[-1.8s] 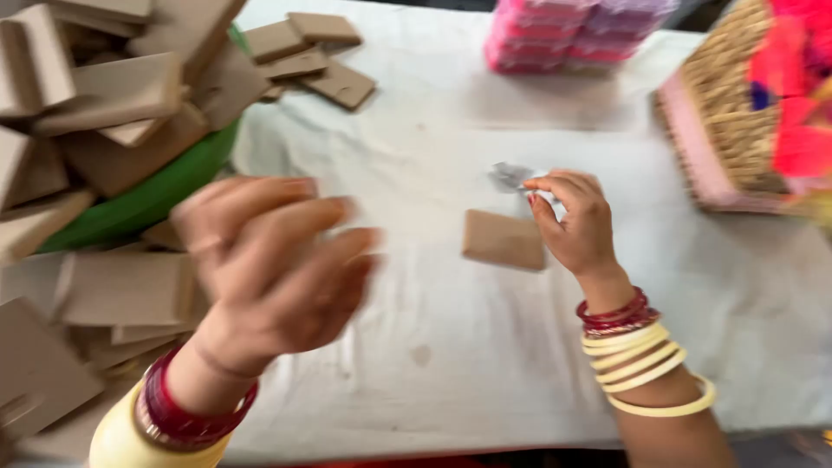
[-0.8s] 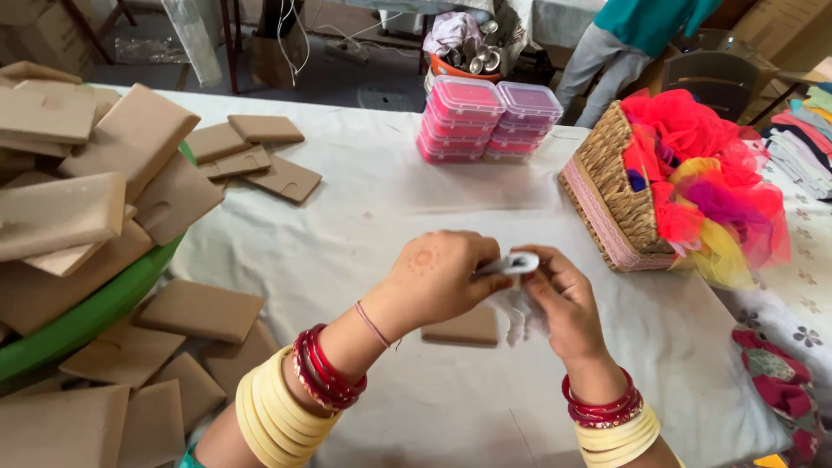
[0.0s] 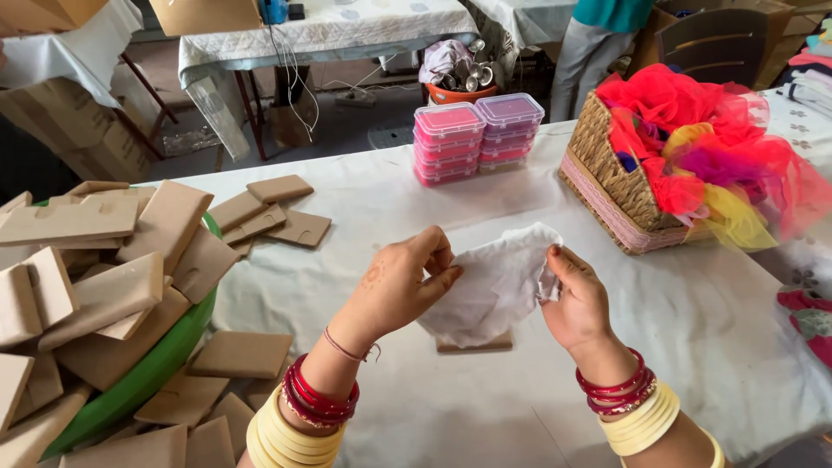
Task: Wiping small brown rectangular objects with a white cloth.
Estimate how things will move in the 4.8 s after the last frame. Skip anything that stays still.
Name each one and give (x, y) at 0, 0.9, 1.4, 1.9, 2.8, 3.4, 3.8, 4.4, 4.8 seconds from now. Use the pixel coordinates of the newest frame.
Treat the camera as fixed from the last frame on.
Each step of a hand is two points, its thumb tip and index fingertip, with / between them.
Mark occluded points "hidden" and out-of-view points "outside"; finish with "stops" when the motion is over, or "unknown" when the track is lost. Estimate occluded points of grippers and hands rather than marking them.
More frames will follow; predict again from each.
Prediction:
white cloth: (491, 286) (483, 335) (494, 346) (476, 361) (468, 354) (472, 313) (466, 299) (469, 306) (478, 311)
left hand: (458, 271)/(442, 261) (462, 308)/(448, 301) (425, 316)/(460, 288) (428, 317)/(439, 314) (427, 305)/(445, 289) (451, 302)/(480, 281) (462, 268)/(461, 284) (461, 302)/(463, 277) (473, 303)/(480, 257)
right hand: (557, 253)/(537, 244) (488, 311)/(472, 279) (499, 304)/(480, 284) (512, 340)/(476, 305) (494, 332)/(466, 318) (502, 301)/(487, 279) (492, 315)/(489, 311) (490, 304)/(473, 295) (490, 307)/(482, 299)

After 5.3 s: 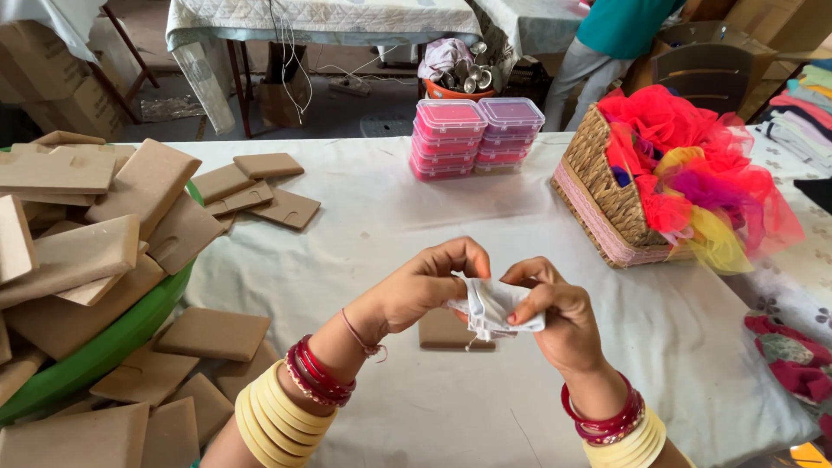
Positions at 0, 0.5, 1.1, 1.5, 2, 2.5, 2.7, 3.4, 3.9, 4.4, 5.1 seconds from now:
white cloth: (497, 307) (504, 260) (483, 305) (434, 326) (441, 324) (464, 309) (461, 349) (486, 340) (442, 325) (505, 302) (506, 290)
brown rectangular block: (455, 330) (455, 330) (463, 328) (445, 335) (445, 339) (453, 333) (452, 327) (450, 328) (439, 337) (463, 329) (467, 326)
left hand: (472, 291)/(487, 276) (484, 259)/(483, 249) (434, 343)/(433, 297) (429, 354)/(429, 302) (422, 358)/(429, 310) (427, 359)/(442, 298) (421, 361)/(450, 298) (426, 364)/(456, 298) (427, 364)/(449, 273) (428, 355)/(454, 300) (446, 366)/(451, 306)
right hand: (511, 314)/(518, 324) (564, 304)/(545, 231) (489, 308)/(483, 296) (451, 334)/(435, 329) (450, 329)/(432, 315) (469, 313)/(458, 299) (469, 357)/(449, 347) (494, 348)/(478, 345) (448, 333)/(427, 322) (507, 311)/(496, 300) (501, 294)/(494, 286)

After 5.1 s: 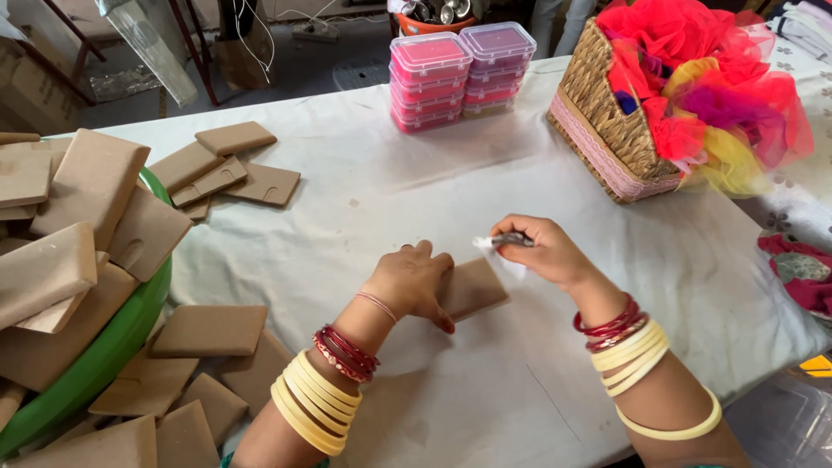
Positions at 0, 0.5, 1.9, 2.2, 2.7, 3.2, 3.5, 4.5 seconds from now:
white cloth: (504, 246) (500, 306) (513, 273) (453, 252) (455, 296) (447, 248) (428, 274) (464, 255)
brown rectangular block: (467, 290) (464, 288) (462, 276) (457, 279) (455, 270) (454, 282) (452, 269) (458, 275)
left hand: (448, 331)/(448, 269) (450, 325)/(443, 275) (444, 319)/(441, 251) (441, 322)/(437, 238) (435, 322)/(448, 246) (439, 321)/(439, 230) (435, 318)/(440, 226) (449, 323)/(444, 245)
right hand: (499, 251)/(491, 244) (521, 304)/(498, 307) (517, 281)/(500, 276) (470, 255)/(452, 245) (479, 304)/(457, 301) (466, 253)/(449, 241) (440, 293)/(423, 288) (481, 261)/(462, 251)

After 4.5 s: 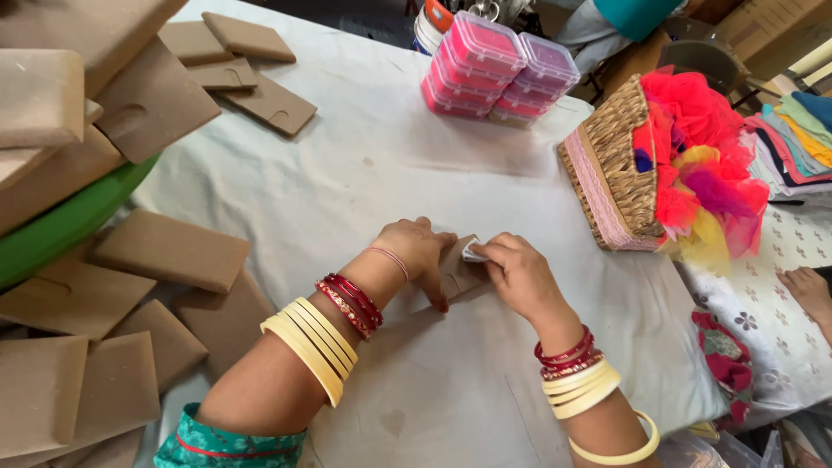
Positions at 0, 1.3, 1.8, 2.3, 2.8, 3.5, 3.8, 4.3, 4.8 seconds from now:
white cloth: (473, 252) (453, 292) (515, 260) (444, 274) (521, 268) (547, 239) (503, 242) (474, 251) (503, 218)
brown rectangular block: (460, 270) (457, 264) (461, 272) (444, 263) (463, 272) (493, 267) (469, 253) (475, 233) (469, 243)
left hand: (443, 315)/(450, 237) (435, 312)/(447, 237) (424, 308)/(452, 244) (422, 308)/(450, 245) (426, 306)/(453, 239) (474, 249)/(472, 245) (475, 270)/(462, 246) (468, 257)/(452, 243) (465, 258)/(451, 246)
right hand: (489, 263)/(473, 248) (467, 300)/(450, 292) (519, 253)/(513, 237) (458, 284)/(438, 274) (531, 257)/(523, 252) (543, 240)/(547, 223) (500, 242)/(500, 225) (481, 257)/(471, 230) (513, 226)/(506, 206)

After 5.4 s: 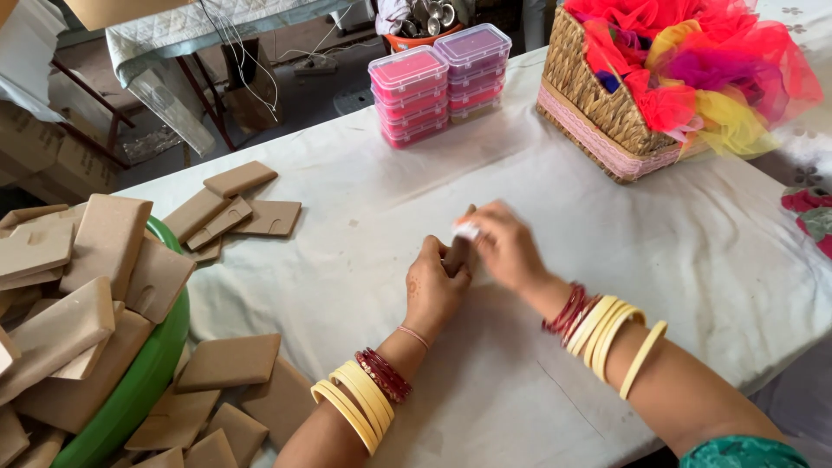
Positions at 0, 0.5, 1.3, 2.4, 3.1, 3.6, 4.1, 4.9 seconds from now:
white cloth: (467, 231) (489, 211) (445, 286) (467, 266) (463, 293) (447, 295) (445, 282) (465, 287)
brown rectangular block: (460, 250) (465, 245) (428, 222) (427, 221) (452, 253) (446, 255) (452, 262) (435, 253)
left hand: (464, 265)/(446, 255) (449, 243)/(446, 241) (403, 225)/(412, 227) (437, 226)/(436, 218) (396, 222)/(464, 208) (403, 220)/(470, 220) (426, 224)/(476, 218) (409, 221)/(436, 207)
right hand: (474, 234)/(460, 221) (491, 213)/(480, 202) (444, 289)/(429, 270) (471, 266)/(453, 258) (478, 287)/(447, 286) (465, 291)/(434, 297) (462, 271)/(433, 271) (478, 281)/(450, 281)

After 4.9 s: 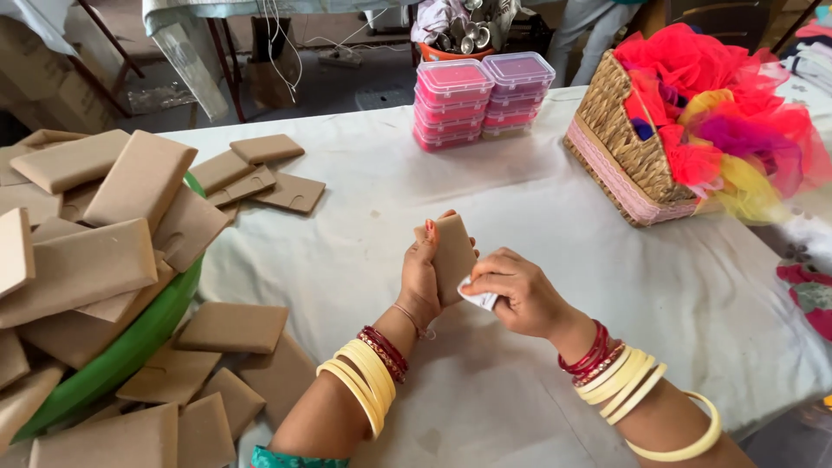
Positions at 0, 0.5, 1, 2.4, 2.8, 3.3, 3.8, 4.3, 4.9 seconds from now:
white cloth: (478, 295) (501, 256) (463, 317) (507, 250) (466, 303) (481, 260) (504, 280) (514, 262) (514, 239)
brown rectangular block: (450, 259) (466, 259) (471, 260) (474, 268) (463, 257) (466, 260) (455, 254) (465, 266) (473, 259)
left hand: (432, 223)/(456, 214) (441, 224)/(456, 222) (437, 228)/(482, 214) (461, 233)/(494, 229) (441, 225)/(473, 216) (445, 226)/(478, 216) (435, 222)/(461, 212) (451, 229)/(483, 233) (485, 253)/(462, 238)
right hand: (491, 292)/(466, 288) (495, 261)/(494, 247) (472, 318)/(451, 307) (517, 249)/(500, 241) (467, 310)/(460, 314) (496, 261)/(474, 250) (518, 281)/(497, 283) (524, 260)/(506, 262) (524, 243)/(508, 223)

